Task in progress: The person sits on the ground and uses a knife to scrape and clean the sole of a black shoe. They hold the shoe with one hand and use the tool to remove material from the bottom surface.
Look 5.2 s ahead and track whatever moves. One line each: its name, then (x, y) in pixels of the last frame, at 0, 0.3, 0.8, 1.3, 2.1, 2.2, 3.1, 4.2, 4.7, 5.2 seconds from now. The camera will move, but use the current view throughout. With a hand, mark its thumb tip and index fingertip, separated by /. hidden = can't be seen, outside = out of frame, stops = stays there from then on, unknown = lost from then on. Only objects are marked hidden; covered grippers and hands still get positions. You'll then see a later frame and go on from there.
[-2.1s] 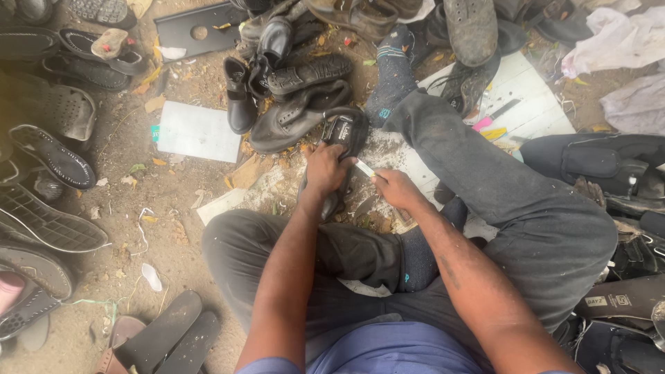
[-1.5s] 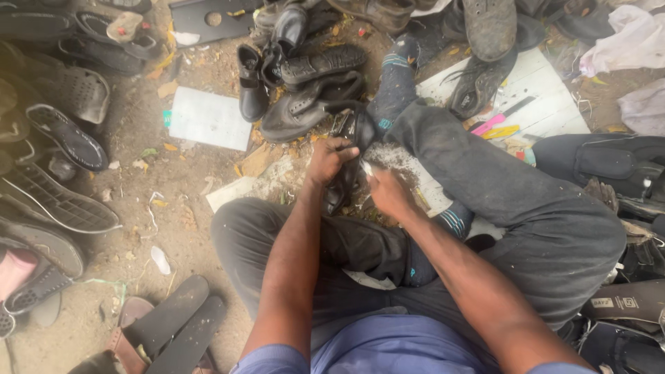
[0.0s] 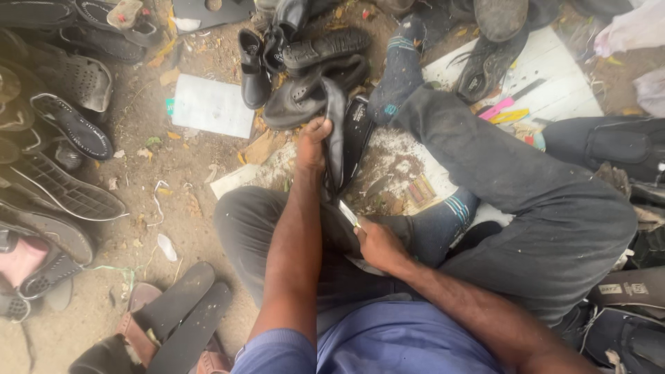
yellow-handled knife: (350, 215) (350, 205) (383, 174) (377, 213) (365, 213) (362, 212) (337, 119) (337, 149) (380, 209) (347, 174)
black shoe with labelled insole: (346, 140) (345, 140) (357, 135) (360, 144) (369, 157) (369, 155) (350, 145) (357, 137) stops
left hand: (328, 122)/(332, 119) (352, 153)/(327, 132) (355, 145)/(339, 130) (353, 131)/(357, 128) (323, 137)/(338, 134) (313, 140)/(325, 147) (330, 130)/(324, 139) (323, 134)/(317, 139) (309, 141)/(301, 148) (313, 146)/(305, 153)
right hand: (355, 228)/(355, 217) (361, 222)/(363, 217) (386, 181)/(385, 175) (381, 224)/(382, 219) (357, 223)/(360, 229) (353, 208)/(354, 217) (347, 141)/(346, 120) (349, 164)/(343, 148) (399, 213)/(387, 195) (359, 187)/(353, 169)

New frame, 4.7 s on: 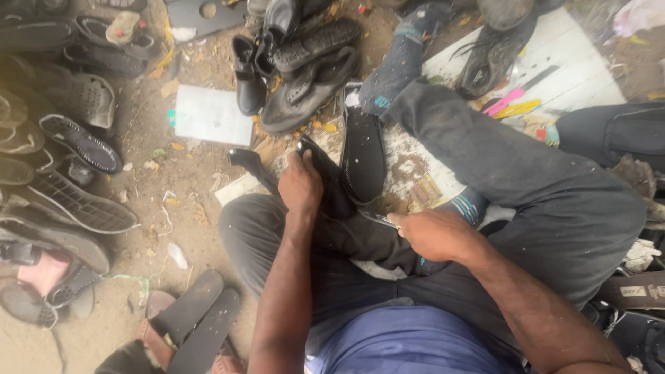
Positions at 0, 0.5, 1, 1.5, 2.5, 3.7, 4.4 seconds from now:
yellow-handled knife: (382, 220) (348, 185) (376, 216) (360, 186) hidden (390, 150) (404, 128)
black shoe with labelled insole: (363, 145) (363, 145) (363, 145) (363, 145) hidden (36, 53) hidden
black shoe upper: (317, 177) (320, 181) (293, 214) (325, 120) (362, 31) hidden hidden
dusty black lace-up shoe: (306, 91) (306, 91) (306, 91) (306, 91) (306, 91) (306, 91) (296, 122)
left hand: (309, 153)/(301, 160) (313, 159)/(305, 165) (282, 201)/(278, 203) (301, 115)/(296, 122) (365, 138)/(365, 125) (86, 129)/(100, 113) (306, 162)/(311, 155)
right hand: (401, 225)/(389, 205) (360, 198)/(354, 179) (399, 239)/(382, 211) (377, 203)/(371, 187) (373, 203)/(367, 183) (400, 178)/(399, 156) (410, 164)/(410, 144)

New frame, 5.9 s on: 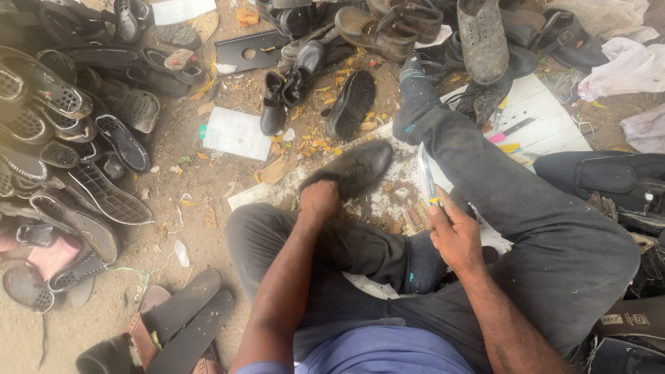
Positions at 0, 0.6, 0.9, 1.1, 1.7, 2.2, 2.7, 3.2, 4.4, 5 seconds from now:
yellow-handled knife: (428, 179) (372, 174) (352, 161) (366, 176) (354, 162) (363, 169) (373, 215) (396, 223) (388, 224) (388, 193)
dusty black lace-up shoe: (350, 173) (358, 150) (355, 147) (357, 149) (358, 145) (362, 142) (369, 154) (393, 166) (396, 166) (334, 171)
left hand: (338, 193)/(333, 194) (352, 176)/(349, 175) (355, 181)/(353, 176) (353, 181)/(353, 176) (355, 174)/(352, 169) (356, 174)/(352, 170) (368, 176)/(363, 175) (398, 181)/(402, 182) (388, 197)/(388, 191) (377, 156)/(371, 162)
right hand: (432, 210)/(434, 188) (392, 203)/(388, 181) (375, 189)/(365, 165) (386, 207)/(379, 179) (376, 187)/(371, 170) (370, 188)/(367, 177) (371, 219)/(372, 207) (392, 230)/(393, 220) (386, 243)/(386, 228) (387, 194)/(391, 181)

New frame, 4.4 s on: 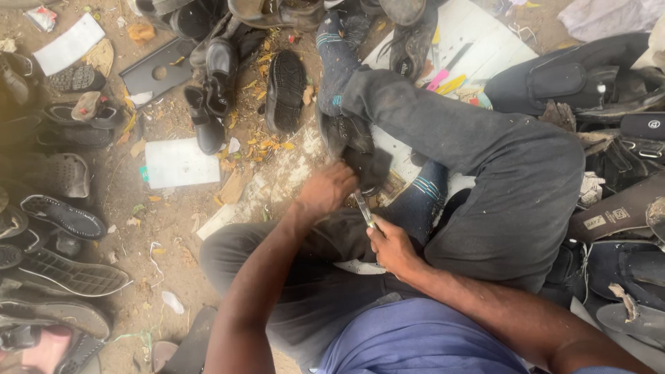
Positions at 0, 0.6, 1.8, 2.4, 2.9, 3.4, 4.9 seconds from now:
yellow-handled knife: (365, 211) (355, 178) (332, 181) (334, 158) (332, 168) (337, 186) (328, 184)
dusty black lace-up shoe: (351, 151) (292, 178) (283, 184) (293, 171) stops
left hand: (354, 187)/(352, 180) (329, 146)/(325, 154) (301, 146)/(306, 143) (326, 161)/(317, 158) (316, 155)/(309, 151) (312, 156)/(307, 153) (308, 154)/(303, 151)
right hand: (369, 232)/(364, 216) (354, 180)/(354, 164) (335, 189)/(334, 174) (337, 164)/(334, 149) (334, 180)/(331, 163) (343, 194)/(340, 180) (328, 191)/(326, 175)

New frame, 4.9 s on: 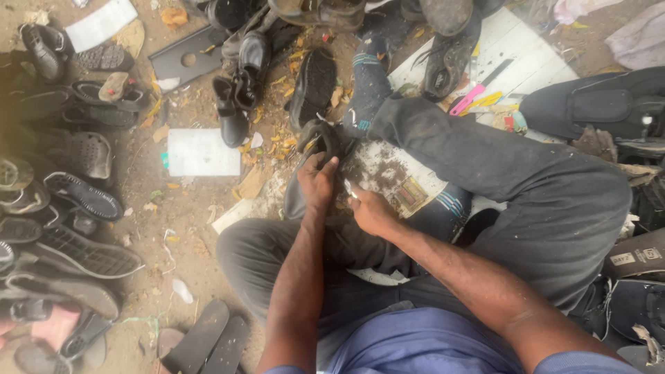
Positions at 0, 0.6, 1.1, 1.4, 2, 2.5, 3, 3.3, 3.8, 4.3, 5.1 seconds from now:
yellow-handled knife: (350, 190) (345, 209) (370, 190) (366, 196) (372, 236) (354, 256) (375, 184) (327, 148) (331, 150) (348, 209) (378, 201)
dusty black lace-up shoe: (314, 171) (318, 176) (341, 172) (341, 176) (345, 172) (373, 176) (354, 190) (356, 190) (349, 173) stops
dusty black shoe upper: hidden hidden hidden hidden hidden hidden hidden hidden hidden (314, 202) (296, 199)
left hand: (334, 159)/(328, 154) (332, 153)/(329, 154) (361, 174)/(345, 162) (351, 160)/(339, 164) (338, 145)/(340, 154) (333, 145)/(338, 158) (323, 174)/(309, 142) (329, 156)/(321, 162) (324, 155)/(317, 163) (306, 178)/(297, 184) (270, 178)/(253, 177)
right hand: (349, 198)/(349, 181) (347, 215)/(348, 206) (373, 200)/(366, 186) (368, 207)/(366, 198) (374, 252)/(374, 235) (363, 277)/(361, 257) (389, 202)/(383, 178) (340, 162)/(338, 146) (345, 176)/(341, 162) (362, 218)/(352, 203) (393, 214)/(384, 195)

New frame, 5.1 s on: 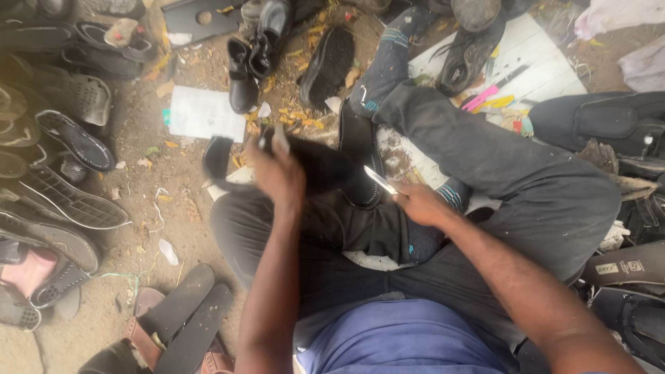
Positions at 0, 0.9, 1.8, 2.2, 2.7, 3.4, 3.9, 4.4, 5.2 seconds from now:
yellow-handled knife: (381, 182) hidden (400, 132) (379, 134) (373, 152) (383, 151) (364, 154) (351, 123) (355, 121)
dusty black lace-up shoe: (359, 152) (359, 152) (347, 152) (29, 34) stops
small shiny black shoe: (269, 36) (269, 36) (269, 36) (269, 36) (271, 29) (350, 128) (350, 128) (348, 130) (353, 123)
left hand: (282, 141)/(264, 138) (422, 88)/(416, 68) (329, 147)/(327, 153) (119, 39)/(128, 36) (275, 57)/(271, 61) (351, 141)/(344, 135) (350, 137)/(348, 131) (351, 140)/(350, 135) (351, 132)/(346, 129)
right hand: (394, 197)/(389, 178) (376, 193)/(368, 174) (409, 160)/(411, 137) (388, 158)/(389, 135) (383, 170)/(383, 150) (395, 178)/(397, 153) (380, 179)/(382, 154) (366, 150)/(364, 130) (365, 156)/(369, 138)

